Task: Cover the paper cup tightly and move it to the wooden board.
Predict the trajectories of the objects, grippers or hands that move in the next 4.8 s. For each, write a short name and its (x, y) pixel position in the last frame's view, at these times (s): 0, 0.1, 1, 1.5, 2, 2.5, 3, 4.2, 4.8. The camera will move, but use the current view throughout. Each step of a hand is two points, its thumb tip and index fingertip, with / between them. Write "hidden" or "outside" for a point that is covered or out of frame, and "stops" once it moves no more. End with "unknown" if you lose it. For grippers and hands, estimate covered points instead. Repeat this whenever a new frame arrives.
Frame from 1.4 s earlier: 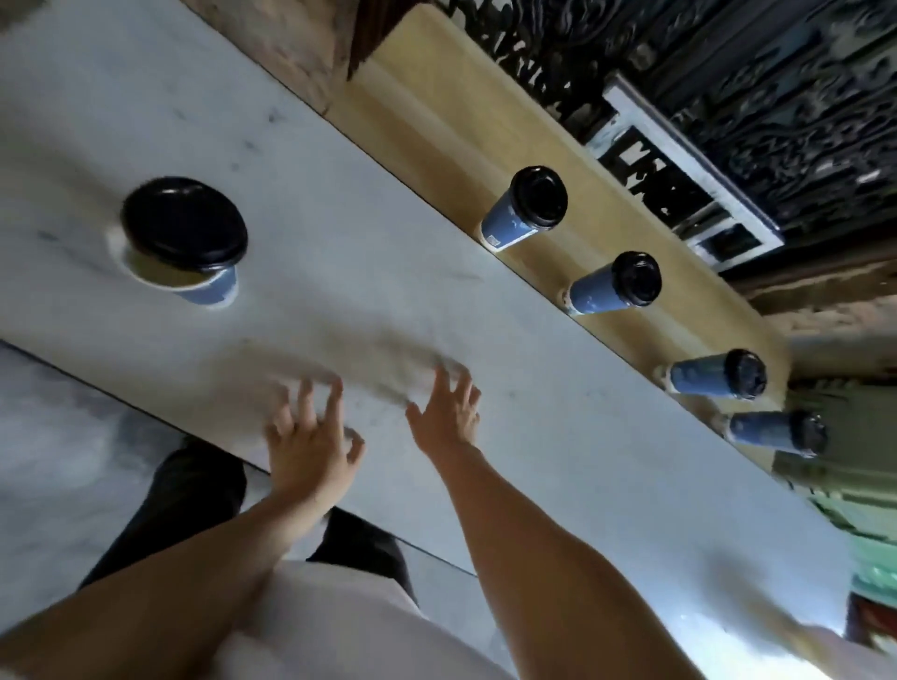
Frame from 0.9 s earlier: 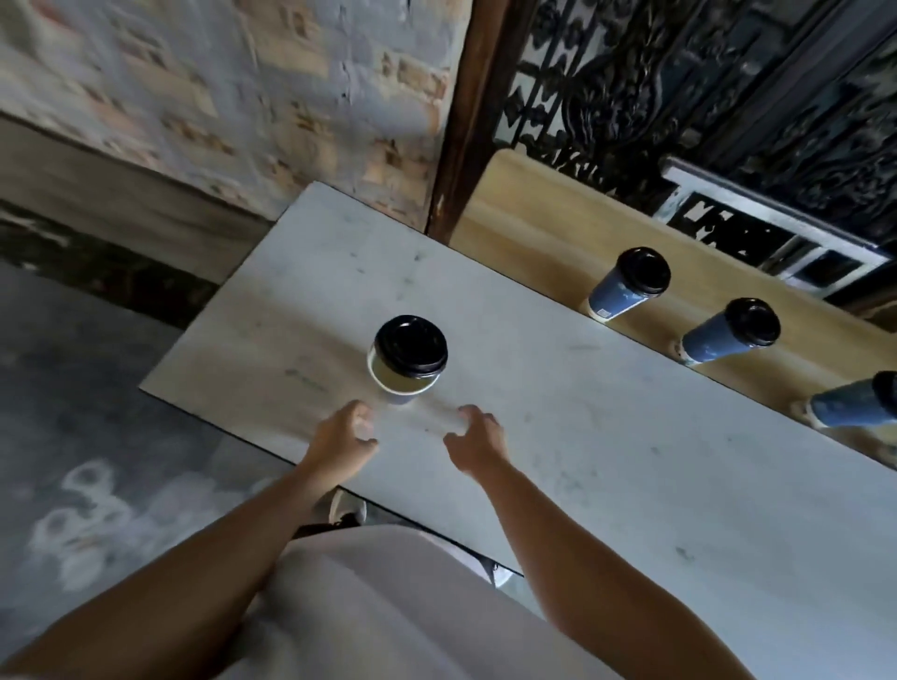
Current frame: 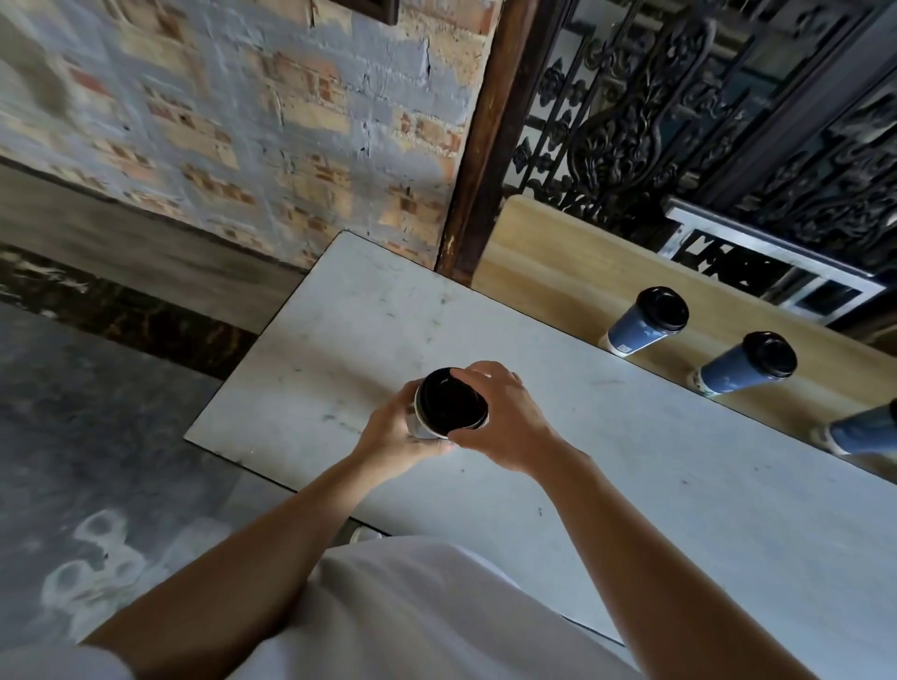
blue paper cup: (425, 419) (424, 420) (442, 432) (441, 434) (443, 431) (450, 437) (453, 438) (455, 432) (464, 432)
black plastic cup lid: (451, 401) (450, 401) (452, 408) (451, 406) (452, 404) (457, 406) (462, 411) (465, 404) (475, 402)
left hand: (452, 446)/(438, 388) (452, 446)/(438, 388) (422, 382)/(445, 392) (422, 379)/(442, 392) (418, 378)/(439, 383) (419, 382)/(422, 404) (429, 383)/(438, 387) (428, 393)/(444, 393) (444, 384)/(448, 371)
right hand: (454, 430)/(451, 368) (453, 429)/(451, 368) (483, 406)/(472, 392) (487, 403)/(470, 392) (489, 401)/(472, 400) (495, 411)/(474, 400) (498, 415)/(481, 399) (485, 429)/(483, 404) (503, 407)/(491, 388)

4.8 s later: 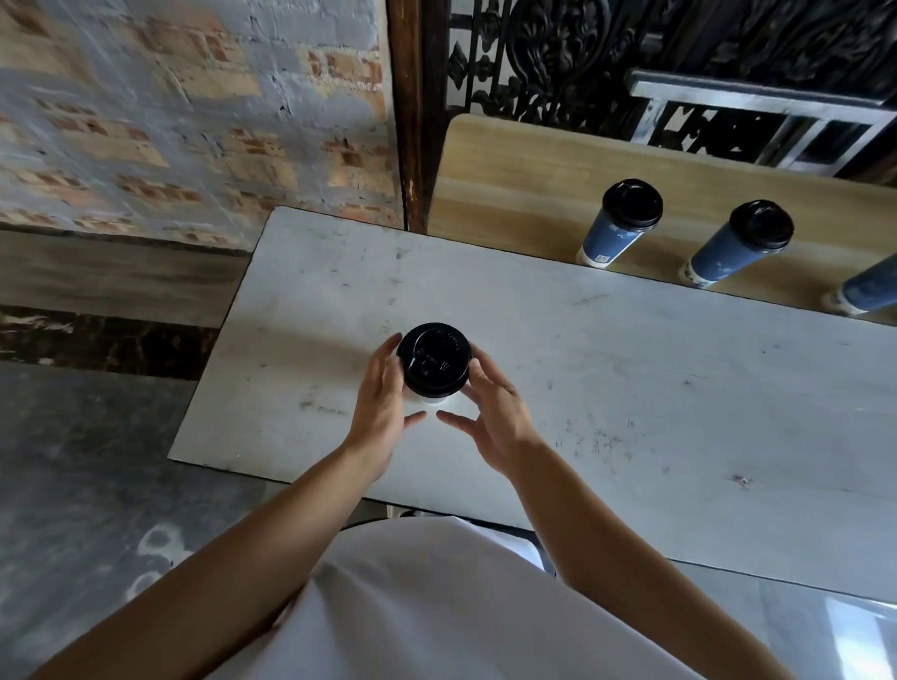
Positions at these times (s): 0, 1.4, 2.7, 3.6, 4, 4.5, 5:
blue paper cup: (430, 393) (435, 382) (649, 198) (648, 171) (645, 167) (646, 165) (634, 169)
black plastic cup lid: (435, 359) (433, 361) (599, 275) (597, 254) (594, 251) (596, 249) (586, 250)
left hand: (395, 349)/(401, 333) (388, 345)/(419, 348) (475, 413)/(418, 411) stops
right hand: (463, 357)/(450, 340) (455, 410)/(451, 340) (636, 232)/(583, 228) (645, 202)/(591, 189) (646, 201)/(593, 187) (654, 200)/(593, 188) (647, 206)/(585, 187)

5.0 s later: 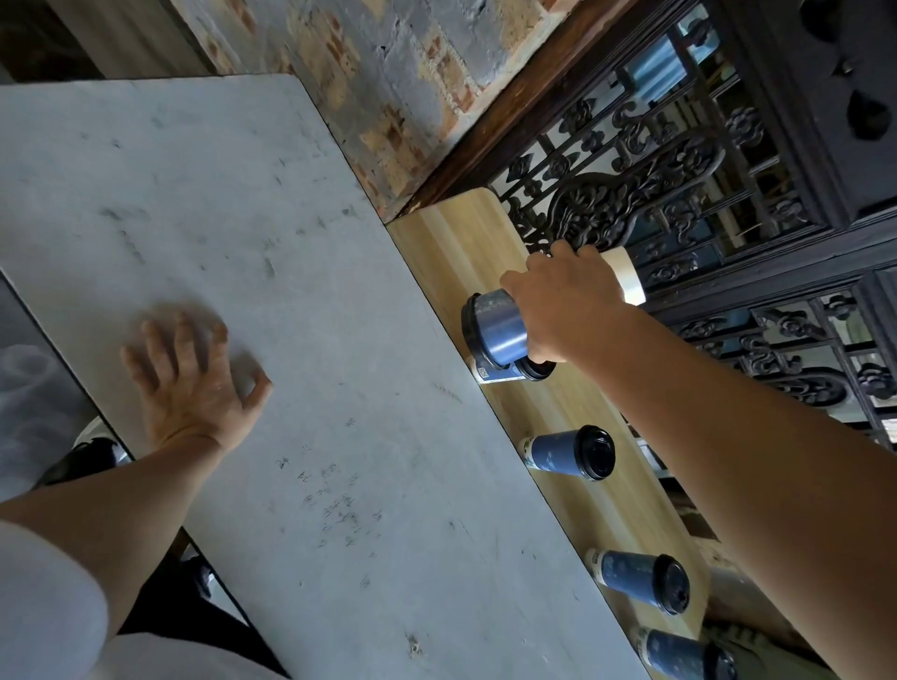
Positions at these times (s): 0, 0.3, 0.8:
blue paper cup: (556, 304) (493, 308) (456, 234)
black plastic cup lid: (475, 329) (429, 310) (476, 199)
right hand: (542, 339)/(517, 285) (471, 341)/(474, 288) (428, 221)/(481, 223)

